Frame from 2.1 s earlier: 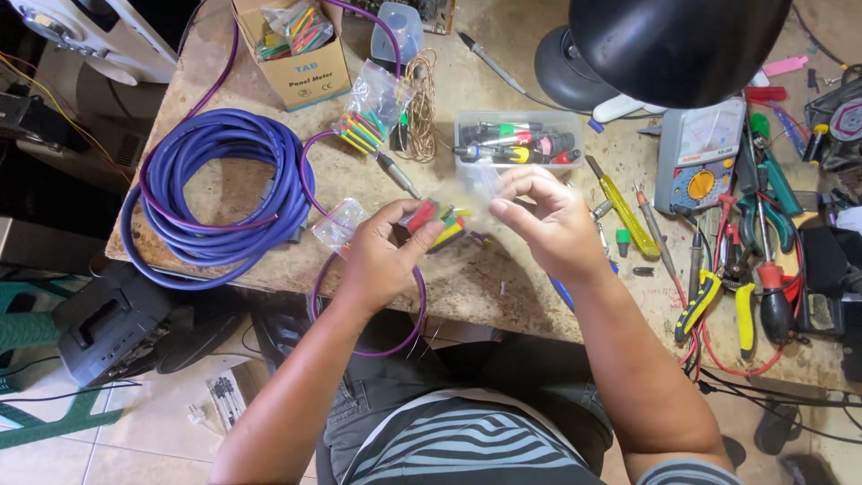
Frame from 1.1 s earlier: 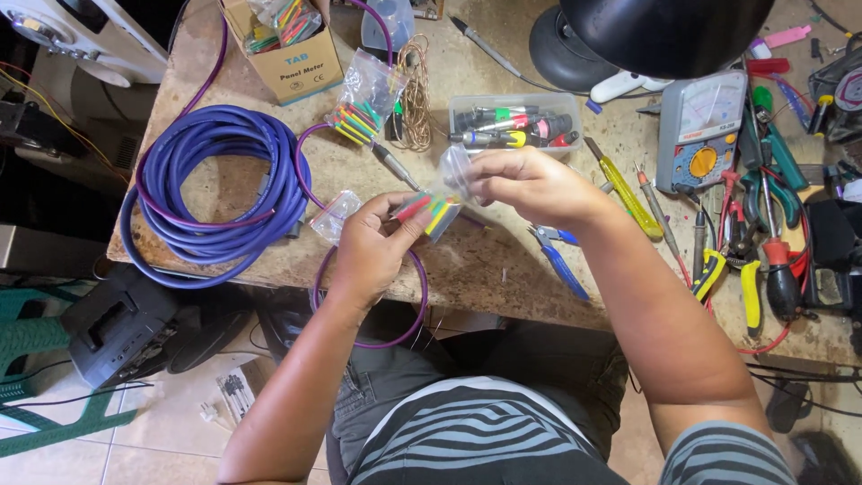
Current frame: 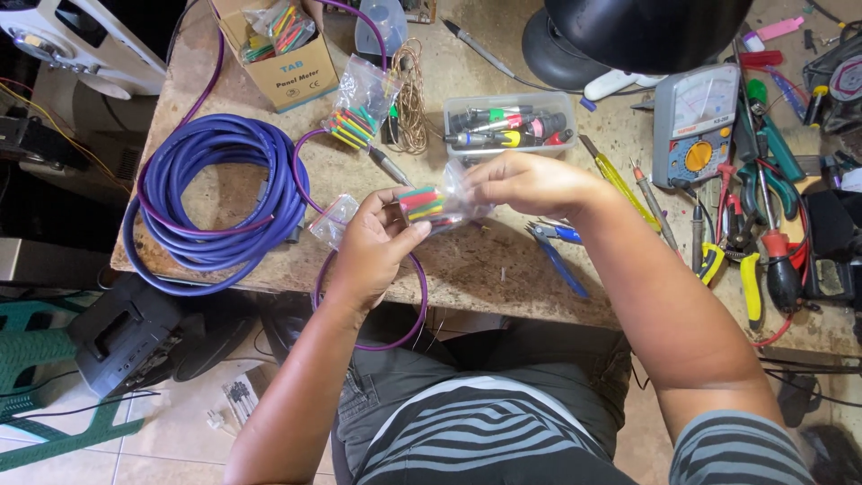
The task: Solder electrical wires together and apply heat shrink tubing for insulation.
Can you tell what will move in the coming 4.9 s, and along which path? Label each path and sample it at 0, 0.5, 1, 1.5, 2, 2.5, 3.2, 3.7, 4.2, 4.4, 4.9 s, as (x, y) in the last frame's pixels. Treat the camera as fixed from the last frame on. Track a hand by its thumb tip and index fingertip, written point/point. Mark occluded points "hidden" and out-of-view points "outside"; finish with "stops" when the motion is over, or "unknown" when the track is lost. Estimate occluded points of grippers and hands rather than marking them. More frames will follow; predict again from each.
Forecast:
clear bag of thick colored heat shrink tubes: (439, 203) (440, 203) (438, 203) (435, 202) (440, 195) (405, 146) (377, 145) stops
yellow heat shrink tube: hidden hidden hidden (400, 203) (404, 203) (456, 213) (517, 226) (516, 221) stops
thin purple cable with black boot: (422, 278) (422, 278) (422, 278) (422, 278) (422, 278) (422, 278) (429, 293) (439, 284) stops
left hand: (428, 222)/(411, 190) (429, 213)/(413, 182) (424, 211)/(408, 182) (412, 204)/(404, 190) (416, 207)/(403, 192) (388, 172)/(383, 129) (481, 235)/(490, 214) (499, 220)/(499, 212) stops
right hand: (469, 198)/(455, 213) (469, 199)/(453, 206) (455, 194)/(442, 189) (429, 202)/(425, 192) (430, 192)/(433, 186) (403, 139)/(406, 133) (530, 234)/(529, 224) (528, 230)/(525, 219) stops

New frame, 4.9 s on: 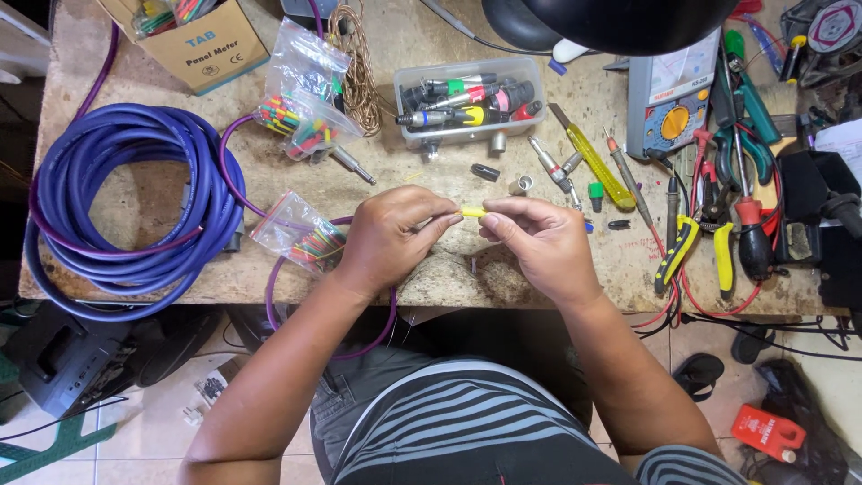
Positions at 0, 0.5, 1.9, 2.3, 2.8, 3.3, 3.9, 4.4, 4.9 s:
yellow heat shrink tube: (473, 212) (475, 213) (467, 217) (465, 221) (457, 226) (449, 223) (459, 220) (443, 208) (428, 208)
left hand: (456, 214)/(463, 210) (453, 214)/(458, 211) (450, 217)/(456, 211) (448, 229)/(457, 218) (449, 230)/(465, 193) (430, 226)/(429, 218) (427, 232)/(432, 218) (420, 232)/(416, 206) (427, 220)/(420, 208)
right hand: (486, 219)/(485, 204) (490, 220)/(488, 207) (481, 223)/(477, 216) (475, 222)/(470, 217) (467, 230)/(462, 225) (460, 229)/(457, 221) (452, 227)/(453, 212) (428, 217)/(431, 213) (439, 201)/(438, 197)

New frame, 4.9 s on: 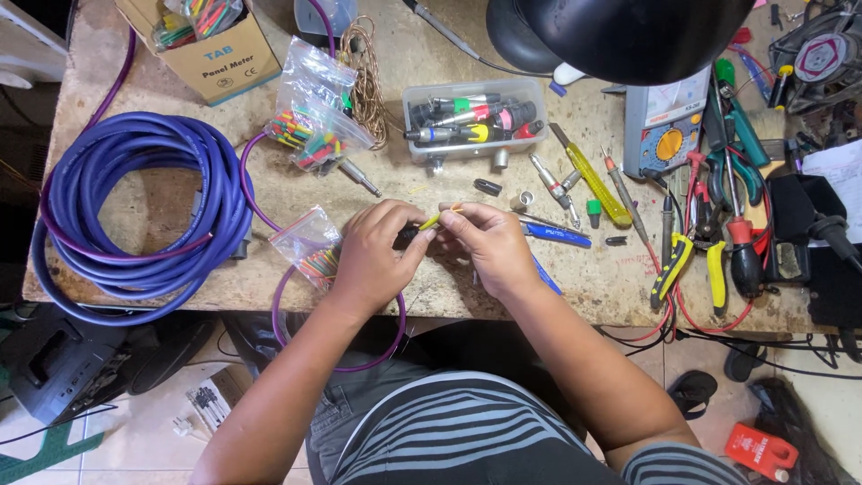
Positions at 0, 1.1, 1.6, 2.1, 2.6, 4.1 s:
yellow heat shrink tube: (432, 221) (426, 203) (402, 208) stops
thin purple cable with black boot: (400, 299) (407, 283) (409, 283) (398, 275) stops
gray soldering iron: (830, 230) (830, 230) hidden hidden hidden (502, 209)
left hand: (432, 232)/(426, 221) (425, 207)/(437, 171) (397, 192)/(388, 185) (444, 308)/(435, 310) (459, 269)/(458, 267) (415, 182)/(411, 157)
right hand: (443, 214)/(442, 210) (441, 206)/(437, 196) (761, 239)/(764, 225) (836, 279)/(827, 267) (854, 312)/(838, 294) (506, 225)/(521, 221)

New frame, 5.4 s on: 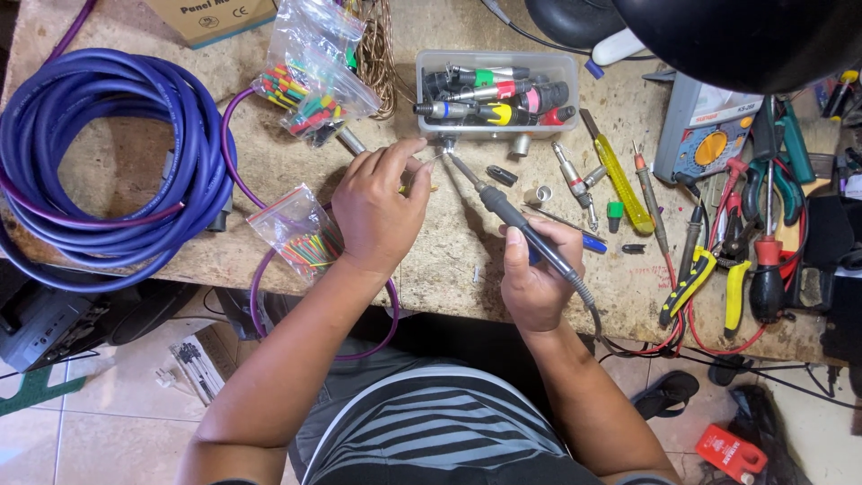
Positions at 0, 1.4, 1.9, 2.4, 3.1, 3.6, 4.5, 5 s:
thin solder wire: (432, 159) (430, 155) (431, 152) (431, 152) (434, 151) (436, 148) stops
left hand: (427, 167)/(423, 145) (419, 161)/(410, 151) (419, 161)/(412, 147) (422, 164)/(417, 148) (426, 162)/(421, 146) (429, 161)/(424, 145) (432, 152)/(424, 149) (430, 140)/(414, 146)
right hand: (514, 227)/(532, 224) (510, 232)/(530, 227) (493, 239)/(513, 237) (490, 241)/(508, 239) (496, 240)/(516, 238) stops

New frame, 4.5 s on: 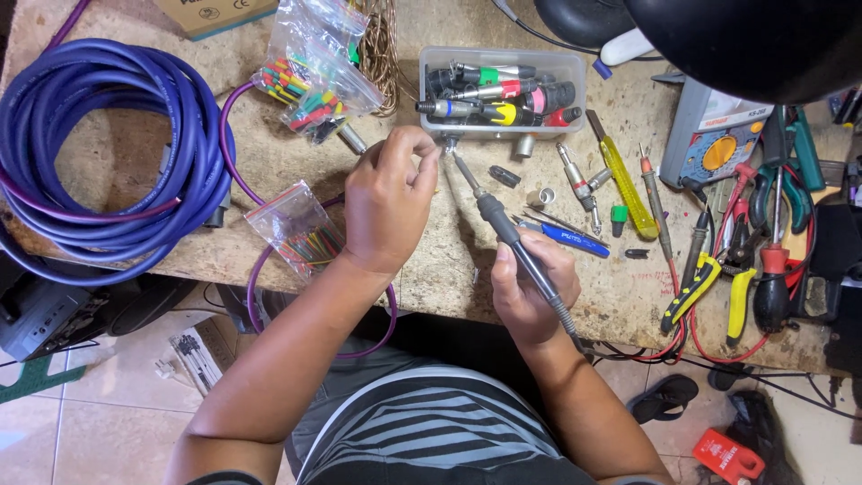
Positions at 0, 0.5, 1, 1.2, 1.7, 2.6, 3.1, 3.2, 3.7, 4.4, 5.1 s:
thin solder wire: (442, 148) (441, 142) (448, 145) (450, 145) (450, 145) hidden hidden hidden hidden (426, 172) (446, 98)
left hand: (435, 152)/(427, 149) (432, 140)/(416, 146) (445, 143)/(430, 149) (447, 142)/(433, 146) (448, 144)/(435, 146) (450, 144)/(439, 144) (451, 146)/(440, 142) (451, 146)/(439, 143) (453, 144)/(441, 142) (416, 173)/(408, 168) (436, 95)/(411, 123)

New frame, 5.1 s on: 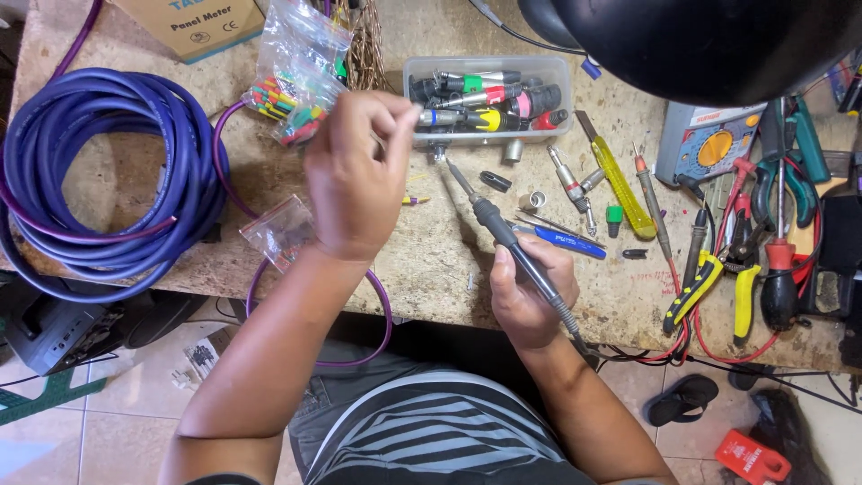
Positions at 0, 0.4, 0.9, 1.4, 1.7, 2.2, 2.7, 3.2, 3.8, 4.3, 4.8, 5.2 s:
gray soldering iron: (498, 226) (494, 227) (495, 227) (495, 227) (495, 226) (494, 225) (494, 225) (495, 225) (493, 224) (540, 238) (539, 245) (546, 249)
thin solder wire: (422, 109) (440, 154) (440, 157) (441, 156) (440, 157) (439, 157) (439, 156) (439, 157) (439, 157) (320, 231) (389, 380) (389, 380)
left hand: (412, 106)/(387, 135) (437, 148)/(412, 183) (432, 153)/(411, 186) (435, 154)/(415, 185) (433, 155)/(413, 185) (432, 154)/(415, 184) (432, 158)/(414, 185) (433, 159)/(416, 184) (432, 159)/(416, 182) (307, 242)/(273, 251) (240, 357)/(238, 335) (257, 366)/(234, 343)
right hand: (501, 253)/(525, 243) (498, 245)/(520, 244) (504, 246)/(523, 244) (504, 247)/(525, 246) (504, 247)/(525, 246) (503, 246)/(524, 245) (502, 247)/(523, 246) (503, 246)/(523, 245) (503, 248)/(524, 245) (548, 271)/(577, 266) (545, 275)/(572, 271) (556, 285)/(586, 277)

